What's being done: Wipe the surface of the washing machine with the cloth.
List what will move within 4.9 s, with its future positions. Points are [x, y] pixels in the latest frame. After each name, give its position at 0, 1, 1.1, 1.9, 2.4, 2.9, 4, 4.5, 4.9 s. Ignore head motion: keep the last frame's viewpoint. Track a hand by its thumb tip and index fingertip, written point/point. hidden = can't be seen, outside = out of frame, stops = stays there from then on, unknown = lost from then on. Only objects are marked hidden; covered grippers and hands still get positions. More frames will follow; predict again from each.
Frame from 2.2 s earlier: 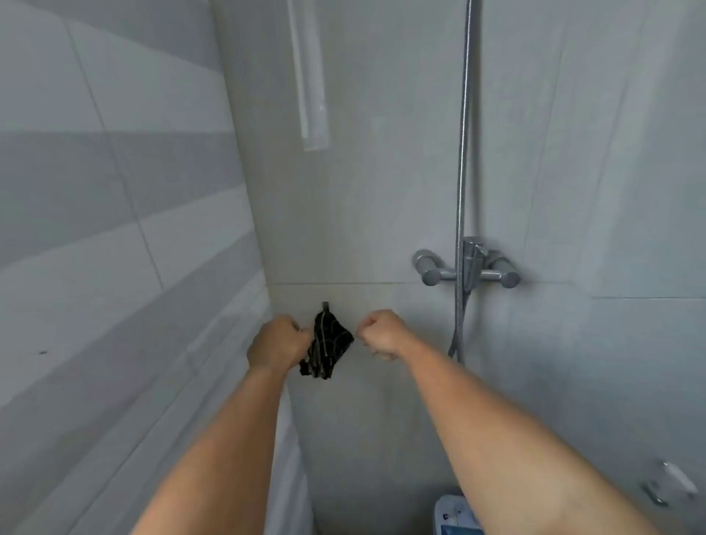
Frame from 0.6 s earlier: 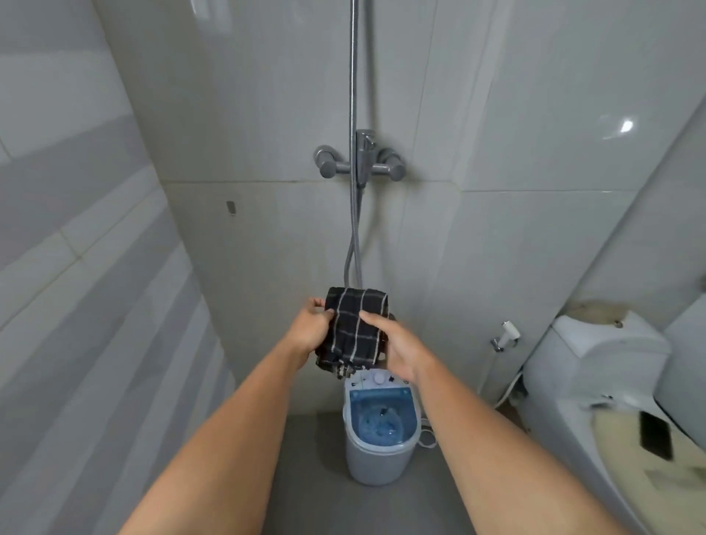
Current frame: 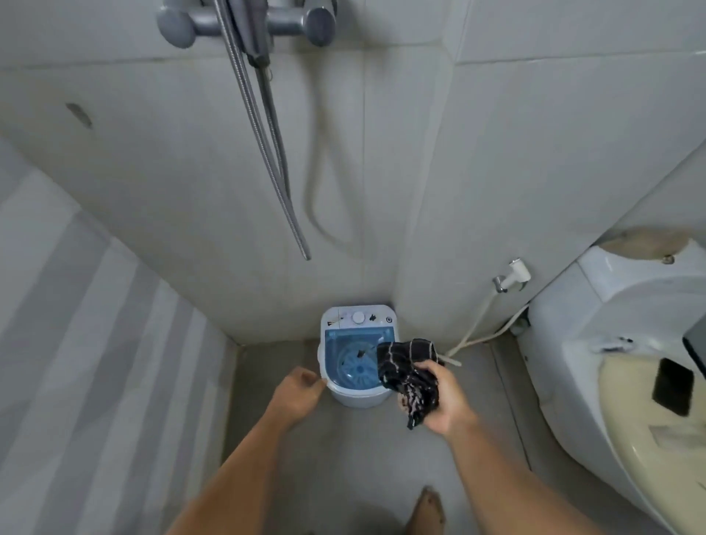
black checkered cloth: [408, 377] [330, 311] [329, 317] [345, 324] [351, 318] [346, 319] [328, 328] [336, 317] [339, 319]
left hand: [327, 381]/[317, 384] [312, 329]/[316, 323] [314, 328]/[320, 321] stops
right hand: [411, 369]/[400, 373] [336, 309]/[320, 303] [336, 314]/[320, 308] [335, 320]/[335, 313] [341, 315]/[355, 306] [336, 311]/[339, 294] [335, 331]/[323, 319] [342, 316]/[337, 306] [343, 316]/[340, 309]

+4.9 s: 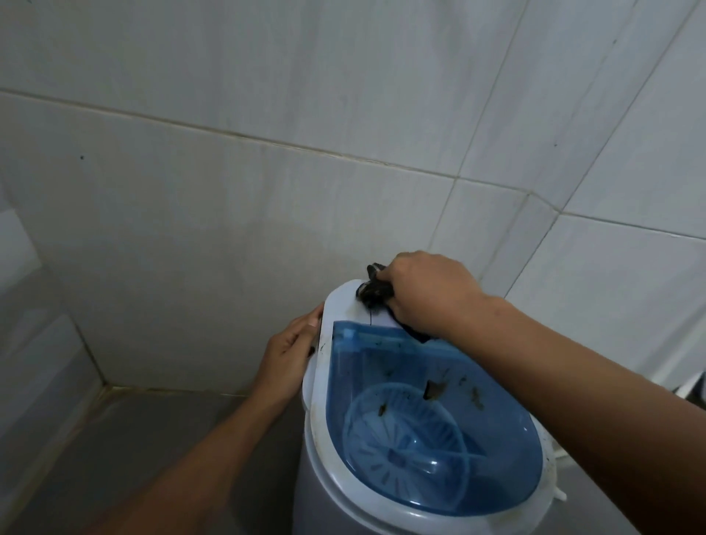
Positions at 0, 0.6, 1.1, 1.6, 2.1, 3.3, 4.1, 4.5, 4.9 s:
black checkered cloth: [379, 293] [367, 313] [382, 311] [371, 305] [351, 348] [409, 312] [410, 297] [391, 342] [390, 291]
left hand: [314, 321]/[326, 304] [333, 352]/[327, 316] [310, 343]/[324, 323] [315, 353]/[323, 332] [312, 358]/[319, 334] [312, 363]/[320, 330] stops
right hand: [391, 289]/[380, 276] [373, 307]/[364, 292] [388, 301]/[374, 290] [386, 297]/[382, 284] [348, 313]/[351, 299] [391, 286]/[385, 280] [406, 262]/[401, 253] [390, 314]/[379, 303] [382, 266]/[378, 252]

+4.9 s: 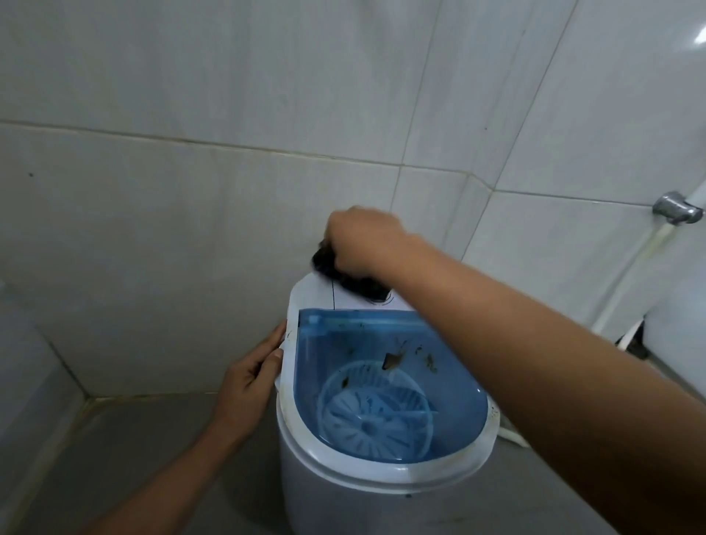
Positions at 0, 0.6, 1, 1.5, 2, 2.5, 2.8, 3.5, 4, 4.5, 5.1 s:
black checkered cloth: [347, 276] [431, 280] [426, 298] [416, 291] [417, 292] [422, 297] [428, 289] [423, 292] [421, 308] [420, 295] [407, 286]
left hand: [281, 352]/[286, 321] [279, 351]/[285, 323] [275, 350]/[284, 324] [276, 350]/[286, 322] [275, 346]/[285, 322] [275, 349]/[290, 327] [276, 348]/[290, 322] [279, 348]/[298, 331] [274, 353]/[287, 328] [281, 347]/[296, 324] [275, 349]/[294, 324]
right hand: [337, 254]/[334, 241] [428, 261]/[398, 266] [436, 282]/[402, 273] [434, 294]/[405, 281] [435, 287]/[400, 276] [446, 295]/[416, 283] [452, 290]/[424, 275] [448, 298]/[426, 281] [446, 314]/[423, 294] [442, 291]/[410, 277] [417, 289]/[410, 269]

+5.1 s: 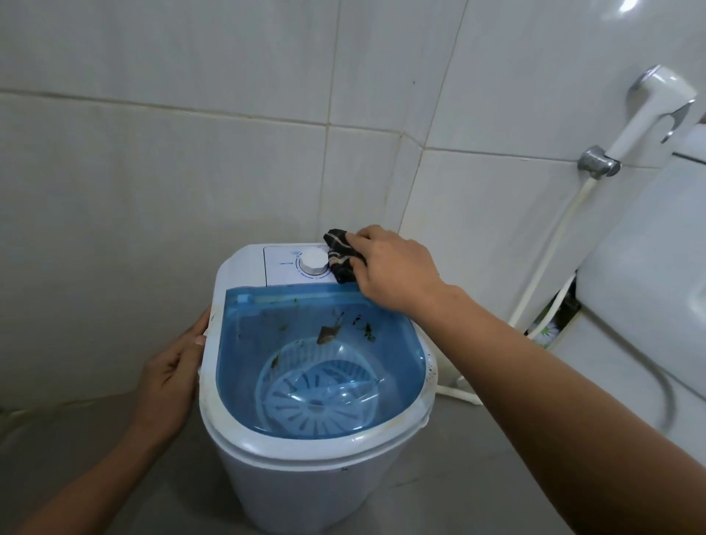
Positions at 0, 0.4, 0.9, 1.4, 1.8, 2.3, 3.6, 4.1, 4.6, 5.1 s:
black checkered cloth: [344, 256] [349, 269] [354, 254] [383, 265] [383, 265] [400, 283] [427, 334] [436, 362] [439, 393] [342, 453]
left hand: [200, 335]/[217, 305] [199, 340]/[212, 314] [200, 338]/[215, 313] [200, 336]/[212, 319] [201, 333]/[211, 309] [218, 330]/[235, 312] [226, 343]/[244, 340] [220, 342]/[242, 339] [213, 341]/[231, 329] [211, 339]/[233, 330]
right hand: [354, 258]/[347, 238] [335, 268]/[352, 258] [352, 254]/[363, 246] [384, 267]/[387, 251] [381, 258]/[384, 244] [404, 276]/[408, 280] [431, 322]/[435, 322] [439, 361]/[441, 350] [440, 401]/[440, 362] [360, 495]/[350, 433]

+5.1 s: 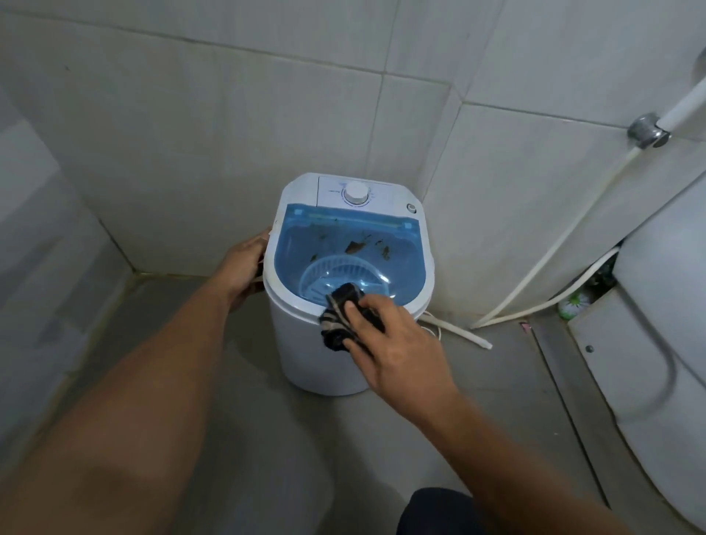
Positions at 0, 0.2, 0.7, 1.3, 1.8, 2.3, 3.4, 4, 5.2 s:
black checkered cloth: [346, 315] [360, 322] [294, 313] [248, 281] [267, 228] [272, 219] [270, 257] [319, 188] [265, 261]
left hand: [275, 235]/[289, 233] [273, 233]/[286, 231] [270, 234]/[281, 230] [255, 243]/[276, 248] [240, 253]/[273, 247] [246, 258]/[274, 251] [254, 264]/[275, 257] [258, 269]/[285, 253] [263, 271]/[276, 261]
right hand: [352, 340]/[354, 306] [368, 343]/[368, 310] [312, 343]/[313, 310] [264, 291]/[267, 281] [255, 204]/[263, 188] [268, 201]/[279, 192] [270, 235]/[279, 227] [324, 170]/[332, 164] [261, 234]/[271, 225]

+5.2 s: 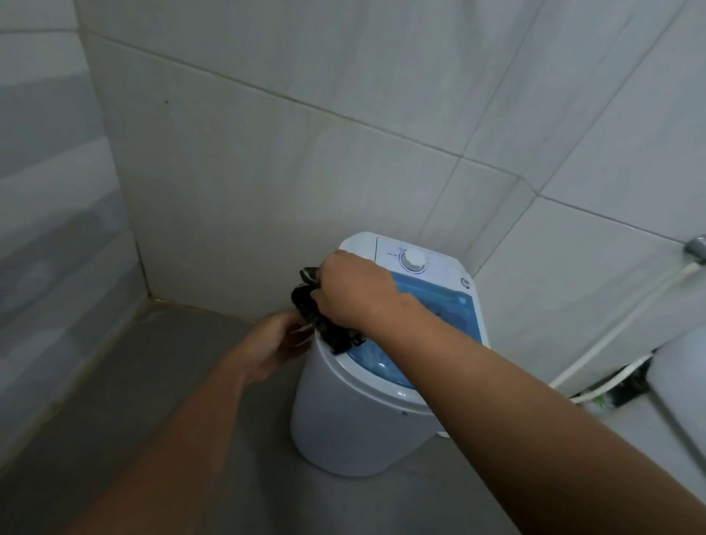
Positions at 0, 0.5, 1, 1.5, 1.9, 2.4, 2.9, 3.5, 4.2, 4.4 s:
black checkered cloth: [321, 317] [369, 320] [369, 276] [404, 303] [451, 326] [463, 328] [457, 316] [472, 312] [411, 350] [396, 295]
left hand: [307, 324]/[321, 315] [323, 296]/[334, 299] [325, 302]/[339, 300] [322, 300]/[334, 299] [324, 298]/[337, 298] [326, 298]/[337, 299] [325, 300]/[333, 310] [325, 296]/[335, 299] stops
right hand: [324, 289]/[332, 280] [370, 317]/[369, 306] [383, 266]/[385, 252] [415, 279]/[417, 275] [460, 303]/[461, 300] [478, 304]/[481, 300] [469, 297]/[471, 299] [479, 292]/[477, 304] [413, 326]/[409, 314] [400, 273]/[400, 274]

